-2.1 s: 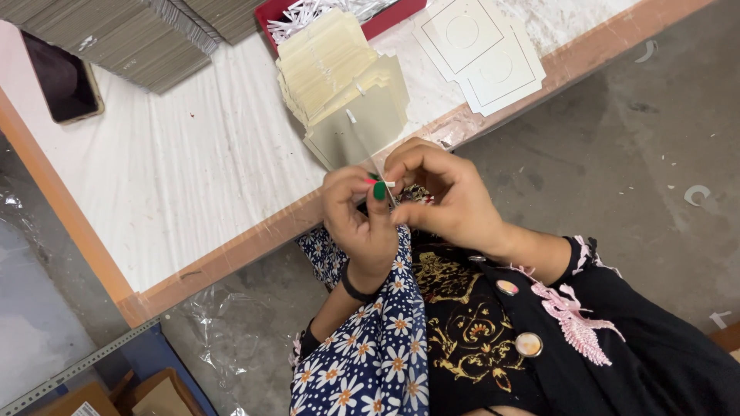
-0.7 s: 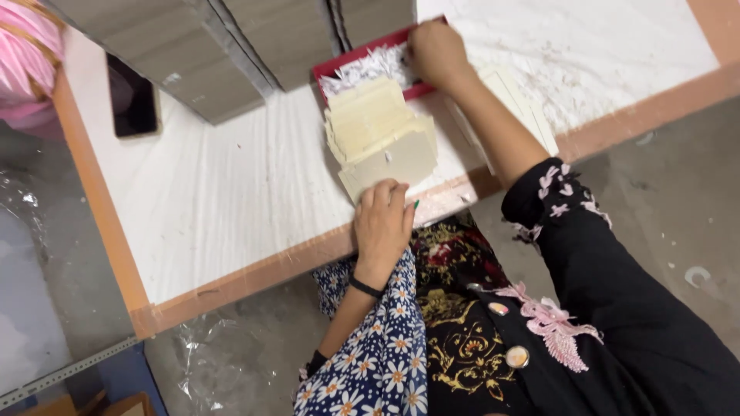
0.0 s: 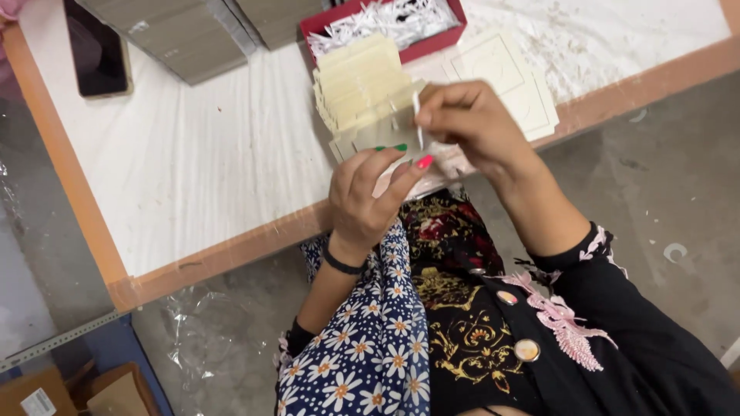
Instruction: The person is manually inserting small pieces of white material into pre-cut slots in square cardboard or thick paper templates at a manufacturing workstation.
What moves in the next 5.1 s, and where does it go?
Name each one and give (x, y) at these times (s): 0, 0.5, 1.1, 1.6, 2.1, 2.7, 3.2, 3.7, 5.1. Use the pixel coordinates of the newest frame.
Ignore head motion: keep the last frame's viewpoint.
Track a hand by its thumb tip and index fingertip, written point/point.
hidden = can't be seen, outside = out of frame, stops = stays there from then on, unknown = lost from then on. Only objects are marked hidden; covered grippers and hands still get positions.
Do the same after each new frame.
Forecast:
cream square card template: (486, 67) (486, 67) (486, 67) (486, 67) (507, 103) (453, 173) (453, 159) (448, 164) (433, 168)
small white strip: (417, 118) (411, 151) (403, 192) hidden hidden hidden (410, 179) (409, 181) (428, 168)
left hand: (407, 166)/(417, 157) (417, 199)/(411, 188) (395, 188)/(374, 158) (382, 169)/(375, 148) (389, 178)/(390, 161) (384, 174)/(386, 164) (398, 184)/(395, 165) (395, 181)/(395, 172) (392, 185)/(384, 166)
right hand: (423, 119)/(423, 123) (416, 190)/(412, 184) (406, 199)/(405, 186) (476, 37)/(480, 31) (517, 23)/(519, 26) (461, 166)/(461, 163) (415, 180)/(420, 174) (414, 183)/(417, 176) (432, 173)/(436, 174)

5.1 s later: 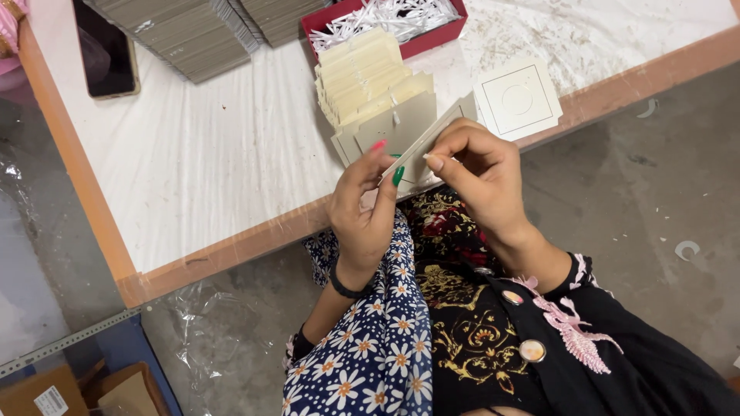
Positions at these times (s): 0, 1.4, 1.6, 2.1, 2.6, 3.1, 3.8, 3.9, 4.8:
cream square card template: (425, 148) (371, 121) (368, 123) (405, 155) (375, 163) (373, 161) (392, 134) stops
small white strip: (427, 157) (414, 170) (408, 179) (398, 180) (410, 188) (410, 188) (392, 122) stops
left hand: (391, 175)/(384, 156) (417, 185)/(402, 171) (401, 171)/(387, 167) (385, 180)/(379, 176) (403, 186)/(387, 183) (398, 192)/(388, 188) (417, 181)/(403, 152) (415, 181)/(404, 156) (425, 156)/(415, 131)
right hand: (431, 162)/(435, 163) (420, 175)/(421, 169) (413, 181)/(417, 176) (412, 183)/(413, 176) (408, 204)/(408, 185) (413, 197)/(414, 184) (398, 85)/(412, 76) (421, 29)/(422, 15) (429, 129)/(420, 131)

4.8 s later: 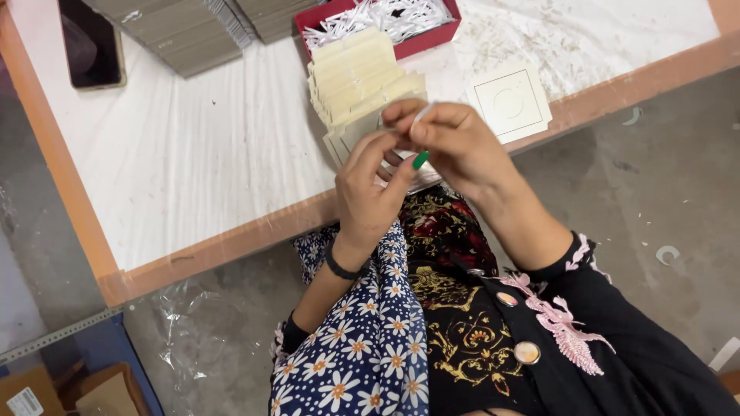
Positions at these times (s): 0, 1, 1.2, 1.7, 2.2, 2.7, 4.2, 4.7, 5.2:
cream square card template: (509, 104) (509, 104) (509, 104) (509, 104) (509, 104) (487, 112) (422, 151) (422, 164) (434, 153)
small white strip: (422, 114) (411, 179) (412, 181) (413, 188) hidden hidden (410, 179) (431, 159) (432, 157)
left hand: (414, 157)/(405, 132) (418, 199)/(415, 197) (415, 198)/(409, 194) (398, 191)/(372, 156) (411, 178)/(374, 133) (404, 174)/(399, 152) (401, 180)/(395, 171) (397, 183)/(386, 163) (403, 183)/(403, 169)
right hand: (418, 130)/(409, 131) (415, 183)/(412, 182) (419, 193)/(415, 186) (407, 208)/(404, 189) (444, 156)/(445, 152) (491, 75)/(498, 69) (415, 182)/(418, 172) (439, 163)/(442, 164) (440, 159)/(443, 160)

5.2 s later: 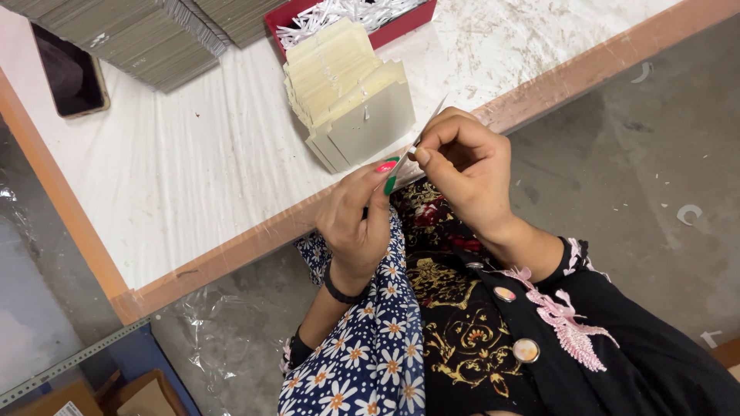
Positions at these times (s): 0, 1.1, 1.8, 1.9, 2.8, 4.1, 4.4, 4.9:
cream square card template: (414, 146) (347, 117) (395, 143) (395, 141) (360, 141) (375, 177) (368, 161) (376, 160)
stack of cream cards: (342, 80) (342, 80) (342, 80) (342, 80) (342, 80) (342, 80) (342, 80) (365, 113)
small white strip: (412, 150) hidden (384, 176) (386, 174) (397, 171) hidden (367, 160) (371, 149)
left hand: (385, 180)/(380, 167) (384, 166)/(374, 163) (367, 176)/(364, 168) (371, 176)/(371, 160) (380, 183)/(372, 175) (370, 185)/(333, 172) (358, 172)/(347, 161) (362, 163)/(274, 145)
right hand: (420, 152)/(423, 153) (399, 181)/(398, 170) (399, 182)/(399, 173) (400, 178)/(401, 171) (399, 191)/(396, 159) (407, 162)/(406, 158) (387, 167)/(397, 125) (389, 162)/(403, 59)

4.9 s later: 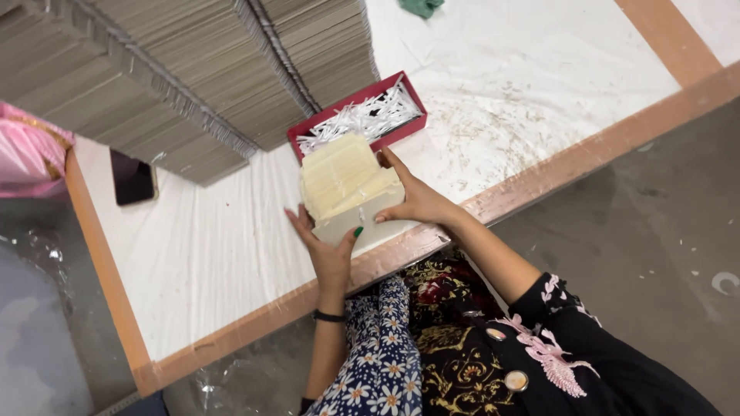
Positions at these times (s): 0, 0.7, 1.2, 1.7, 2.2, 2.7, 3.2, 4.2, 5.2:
stack of cream cards: (348, 185) (345, 198) (355, 194) (369, 195) (366, 201) (403, 196) (492, 129) (569, 29) outside
left hand: (355, 227)/(280, 212) (368, 244)/(296, 193) (366, 225)/(295, 195) (367, 233)/(326, 196) (364, 232)/(326, 204) (385, 225)/(363, 195) (463, 205)/(421, 137) (482, 181)/(469, 157) (500, 216)/(510, 184)
right hand: (377, 225)/(387, 144) (394, 234)/(388, 147) (378, 217)/(391, 138) (385, 220)/(385, 160) (382, 217)/(382, 172) (418, 221)/(422, 172) (489, 185)/(480, 152) (551, 83)/(556, 50) outside

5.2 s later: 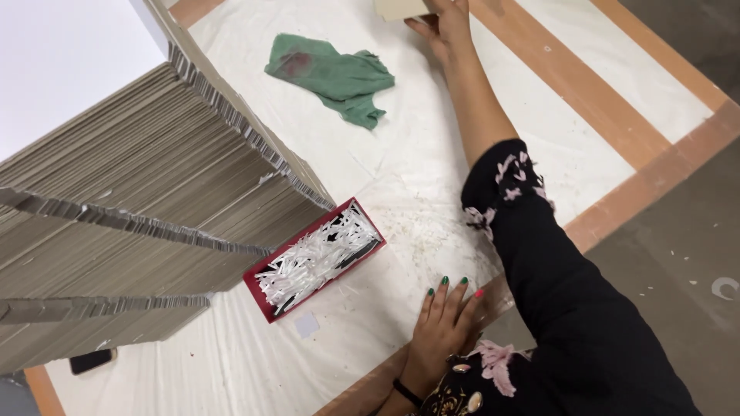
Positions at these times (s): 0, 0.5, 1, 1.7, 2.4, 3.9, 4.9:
stack of cream cards: (401, 7) (380, 8) (384, 11) (390, 15) outside stops
left hand: (472, 324)/(475, 290) (471, 312)/(474, 280) (472, 314)/(472, 278) (460, 316)/(465, 284) (454, 308)/(460, 278) (229, 354)/(209, 356) (134, 406)/(147, 368)

